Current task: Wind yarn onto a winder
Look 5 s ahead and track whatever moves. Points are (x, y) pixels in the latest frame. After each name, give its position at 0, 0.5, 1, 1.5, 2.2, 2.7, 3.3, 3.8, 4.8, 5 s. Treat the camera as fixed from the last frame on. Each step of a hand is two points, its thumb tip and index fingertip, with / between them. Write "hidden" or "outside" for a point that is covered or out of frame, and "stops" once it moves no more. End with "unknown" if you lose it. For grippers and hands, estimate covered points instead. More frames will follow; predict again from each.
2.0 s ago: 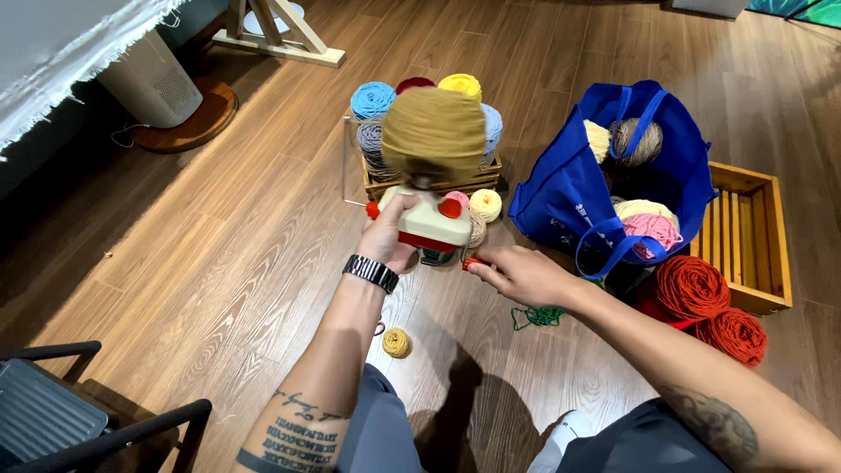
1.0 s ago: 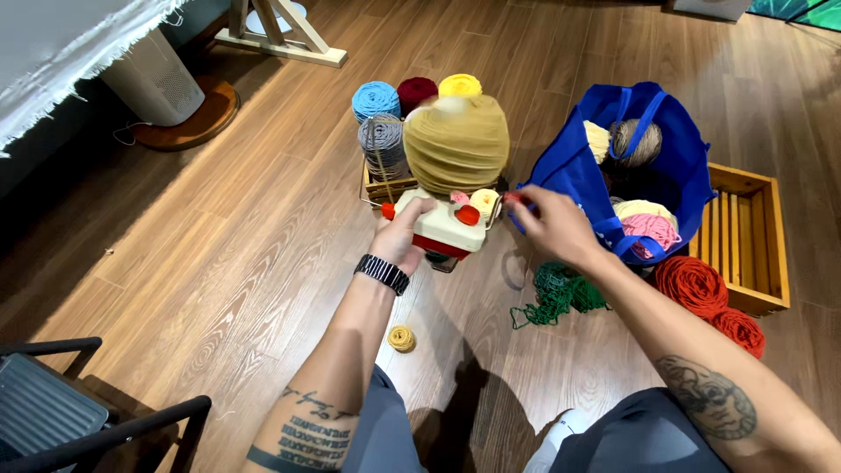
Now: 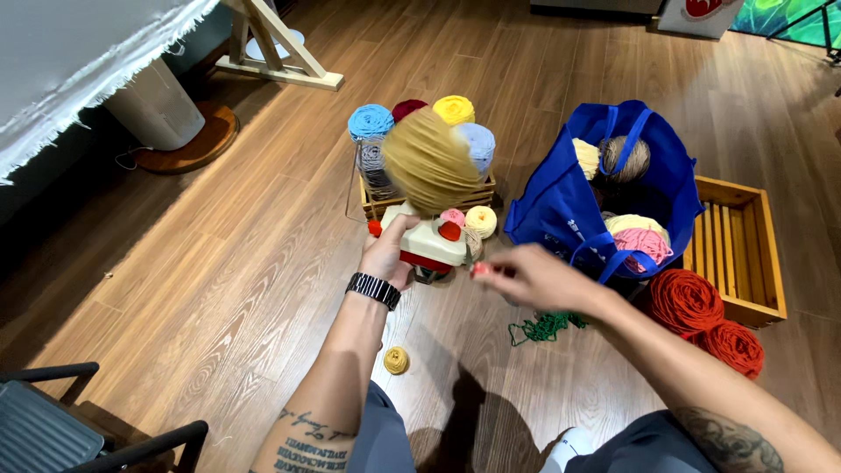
large mustard yarn cake: (430, 160) (449, 164) (447, 170) (448, 164) (442, 160) (454, 166) (437, 164) (427, 155) (442, 163) (448, 163)
left hand: (424, 219)/(401, 225) (437, 223)/(418, 223) (423, 222)/(402, 227) (430, 226)/(413, 220) (439, 219)/(419, 215) (454, 231)/(431, 219) (431, 221)/(402, 230) (432, 215)/(406, 221) (434, 226)/(410, 229) (442, 229)/(420, 233)
right hand: (480, 282)/(479, 292) (504, 221)/(504, 215) (464, 301)/(462, 305) (457, 280)/(460, 284) (471, 267)/(473, 270) (492, 245)/(489, 235) (492, 245)/(485, 228) (474, 275)/(475, 275) (472, 288)/(479, 296) (495, 248)/(498, 245)

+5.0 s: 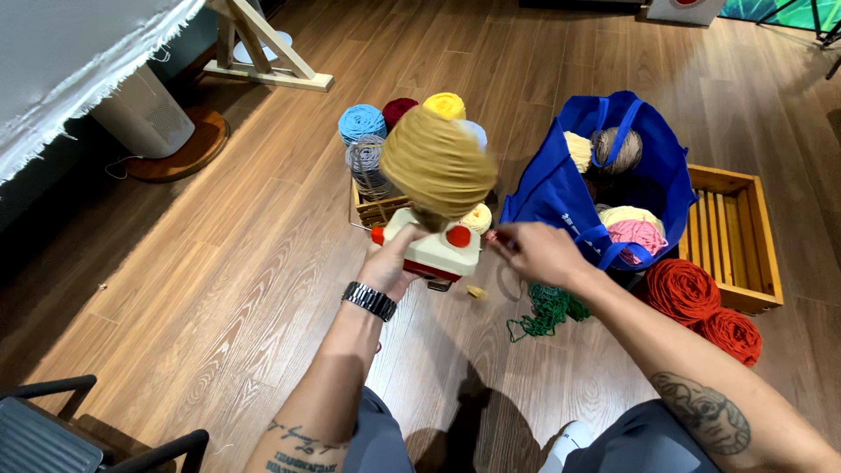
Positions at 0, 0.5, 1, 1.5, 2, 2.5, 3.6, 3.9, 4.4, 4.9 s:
cream and red yarn winder: (438, 250) (422, 249) (437, 252) (422, 245) (426, 262) (436, 259) (450, 272) (441, 266) (438, 285) (427, 285)
large mustard yarn cake: (438, 163) (425, 164) (436, 167) (418, 162) (457, 187) (456, 178) (481, 181) (470, 184) (493, 216) (489, 236)
left hand: (434, 229)/(413, 234) (425, 227)/(392, 230) (439, 227)/(408, 228) (424, 221)/(392, 225) (429, 227)/(404, 215) (429, 217)/(422, 235) (435, 228)/(451, 241) (430, 229)/(435, 239) (442, 252)/(440, 239) (436, 260)/(441, 241)
right hand: (488, 247)/(491, 243) (473, 283)/(470, 284) (486, 238)/(494, 238) (477, 280)/(475, 271) (483, 247)/(487, 243) (478, 236)/(465, 229) (473, 253)/(468, 242) (485, 261)/(482, 263) (483, 244)/(482, 239) (519, 217)/(514, 221)

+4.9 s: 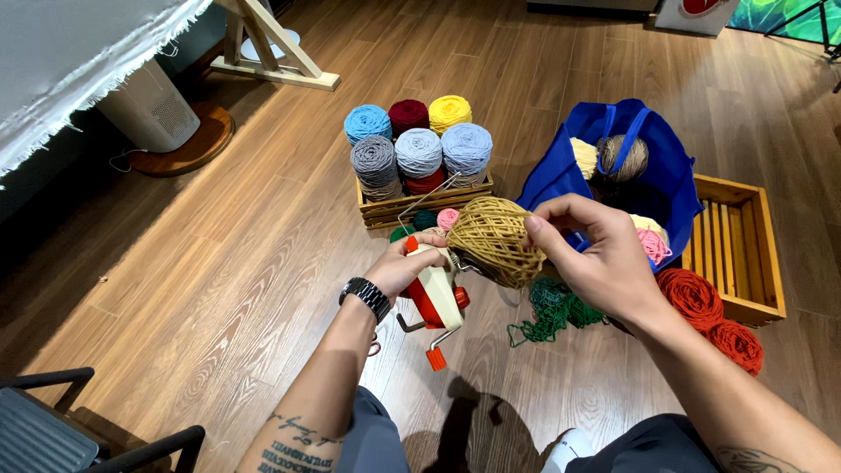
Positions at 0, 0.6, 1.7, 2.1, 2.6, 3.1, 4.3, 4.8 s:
cream and red yarn winder: (432, 288) (418, 259) (391, 213) (397, 214) (434, 229) (459, 241) (431, 219) (403, 214)
large mustard yarn cake: (497, 240) (475, 214) (470, 179) (474, 180) (505, 217) (525, 243) (488, 202) (469, 191)
left hand: (442, 263)/(447, 244) (426, 241)/(432, 225) (421, 230)/(421, 208) (424, 232)/(429, 212) (451, 248)/(461, 233) (474, 269)/(489, 253) (450, 242)/(453, 224) (428, 231)/(432, 209)
right hand: (529, 222)/(523, 227) (532, 271)/(521, 269) (485, 280)/(474, 258) (527, 224)/(520, 213) (535, 182)/(532, 171) (526, 189)/(512, 189) (532, 217)/(522, 213) (512, 259)/(498, 250)

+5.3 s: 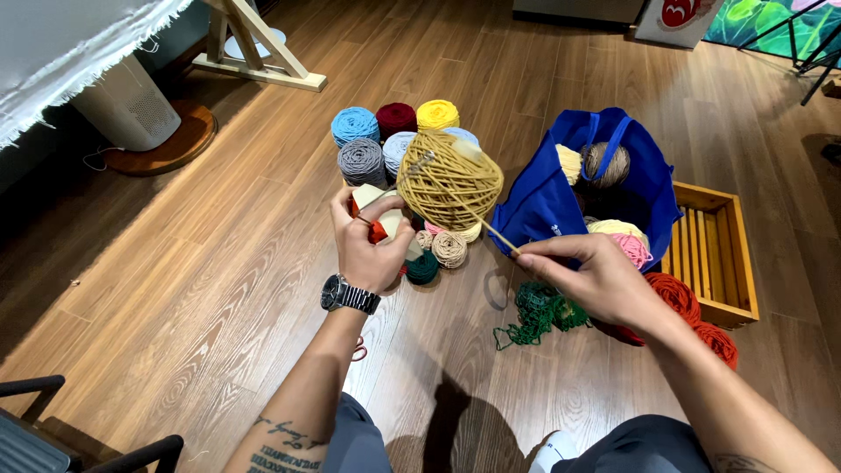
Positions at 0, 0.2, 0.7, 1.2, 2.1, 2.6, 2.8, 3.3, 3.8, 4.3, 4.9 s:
cream and red yarn winder: (380, 218) (397, 237) (426, 276) (457, 266) (461, 261) (460, 264) (463, 266) (462, 267) (461, 270) (461, 273) (487, 296)
large mustard yarn cake: (449, 180) (458, 182) (501, 245) (516, 285) (527, 278) (528, 283) (530, 286) (531, 289) (531, 293) (529, 299) (560, 332)
left hand: (405, 226)/(400, 201) (406, 228)/(404, 203) (433, 268)/(440, 241) (459, 301)/(483, 281) (475, 299)/(483, 285) (475, 299)/(484, 290) (479, 296)/(489, 290) (481, 300)/(489, 292) (480, 323)/(485, 300) (476, 301)/(489, 298) (505, 344)/(515, 330)
right hand: (523, 261)/(509, 251) (549, 242)/(538, 233) (555, 229)/(548, 234) (538, 232)/(544, 247) (554, 224)/(552, 235) (559, 243)/(547, 240) (574, 251)/(553, 245) (572, 255)/(552, 256) (568, 262)/(551, 264) (568, 280)/(553, 265) (590, 300)/(617, 307)

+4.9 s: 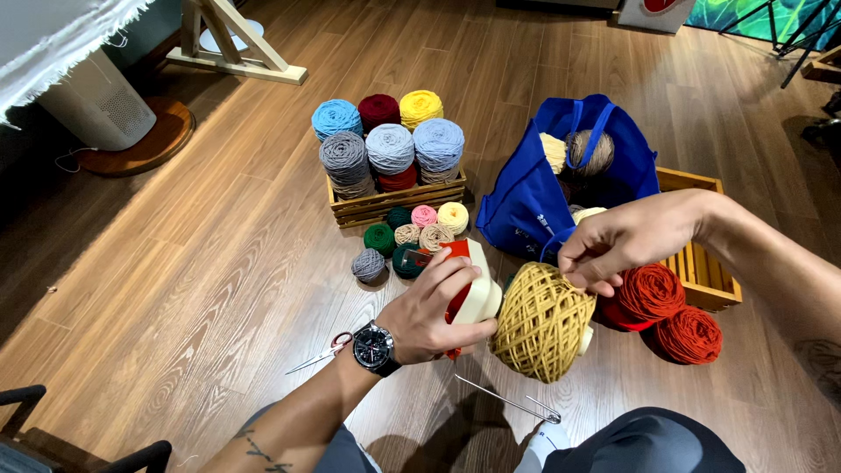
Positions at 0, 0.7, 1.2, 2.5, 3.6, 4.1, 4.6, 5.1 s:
cream and red yarn winder: (469, 286) (465, 284) (451, 275) (446, 288) (452, 319) (453, 325) (444, 322) (434, 304)
large mustard yarn cake: (543, 321) (536, 318) (527, 300) (467, 202) (488, 248) (492, 261) (475, 251) (460, 233)
left hand: (488, 335)/(498, 320) (483, 322)/(493, 317) (475, 324)/(481, 300) (439, 242)/(433, 250) (465, 287)/(464, 250) (457, 299)/(452, 248) (447, 291)/(441, 236) (436, 264)/(426, 219)
right hand: (571, 287)/(598, 294) (566, 281)/(567, 286) (563, 250)/(556, 252) (489, 226)/(486, 176) (474, 231)/(474, 229) (469, 229)/(461, 227) (463, 258)/(463, 246) (478, 264)/(463, 256)

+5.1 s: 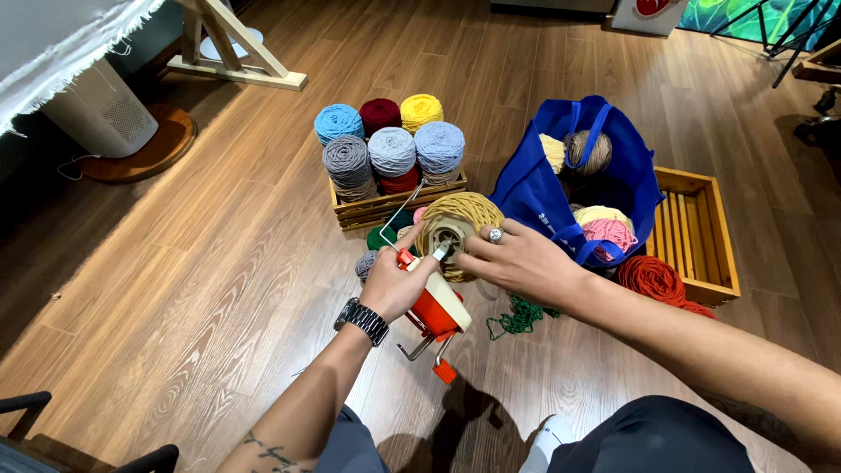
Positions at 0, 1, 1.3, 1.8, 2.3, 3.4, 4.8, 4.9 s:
cream and red yarn winder: (436, 302) (439, 291) (436, 285) (440, 277) (445, 281) (435, 280) (462, 289) (459, 288)
large mustard yarn cake: (461, 231) (457, 223) (454, 215) (441, 199) (441, 200) (444, 200) (462, 205) (460, 205)
left hand: (438, 262)/(427, 219) (445, 254)/(431, 218) (432, 242)/(419, 217) (430, 240)/(404, 210) (435, 253)/(408, 213) (438, 259)/(422, 206) (456, 253)/(422, 212) (451, 249)/(422, 215)
right hand: (480, 262)/(465, 254) (472, 260)/(476, 257) (471, 253)/(470, 251) (485, 249)/(465, 221) (470, 240)/(459, 210) (447, 201)/(447, 192) (463, 230)/(487, 168) (463, 230)/(485, 168)

